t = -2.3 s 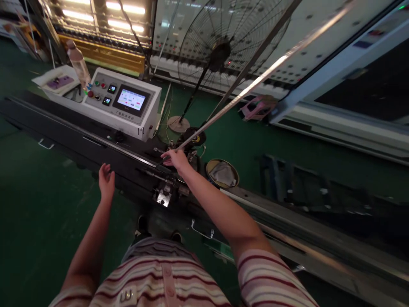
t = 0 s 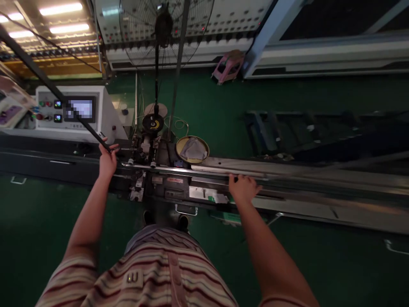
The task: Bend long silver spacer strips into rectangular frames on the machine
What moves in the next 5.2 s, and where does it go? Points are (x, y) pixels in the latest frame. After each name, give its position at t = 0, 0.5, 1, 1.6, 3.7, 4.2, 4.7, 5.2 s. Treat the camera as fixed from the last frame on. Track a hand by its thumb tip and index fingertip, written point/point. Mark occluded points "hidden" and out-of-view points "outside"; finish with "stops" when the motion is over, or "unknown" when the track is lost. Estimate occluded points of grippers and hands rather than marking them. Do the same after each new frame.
rectangular silver spacer frame: (179, 171) (226, 170) (175, 154) (117, 143) (222, 178) (172, 170) (250, 179) (281, 163)
right hand: (233, 176)/(238, 177) (234, 166)/(241, 160) (164, 162)/(161, 166) (110, 157)/(109, 161) (282, 180)/(293, 180) (225, 178)/(232, 173) (328, 168)/(384, 176) (266, 163)/(258, 167)

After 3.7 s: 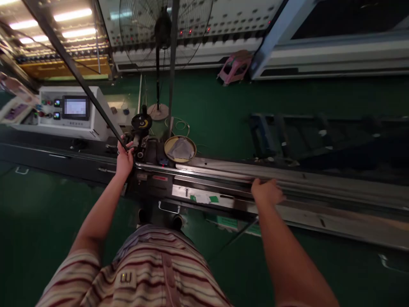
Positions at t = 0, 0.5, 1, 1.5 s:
rectangular silver spacer frame: (192, 175) (148, 166) (224, 178) (243, 162)
left hand: (133, 152)/(121, 137) (84, 146)/(71, 134) unknown
right hand: (254, 180)/(265, 181) (200, 176)/(208, 172) (288, 168)/(340, 178) (231, 162)/(224, 165)

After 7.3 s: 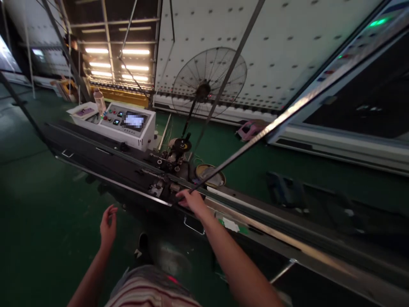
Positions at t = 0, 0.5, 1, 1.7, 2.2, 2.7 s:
rectangular silver spacer frame: (195, 188) (194, 249) (136, 287) outside outside outside
left hand: (115, 213)/(113, 206) outside/(168, 272) (109, 288)/(99, 245) (43, 283)/(37, 250) (48, 284)/(60, 255) (60, 286)/(80, 257)
right hand: (181, 192)/(176, 195) (197, 288)/(195, 294) outside/(207, 292) outside outside outside

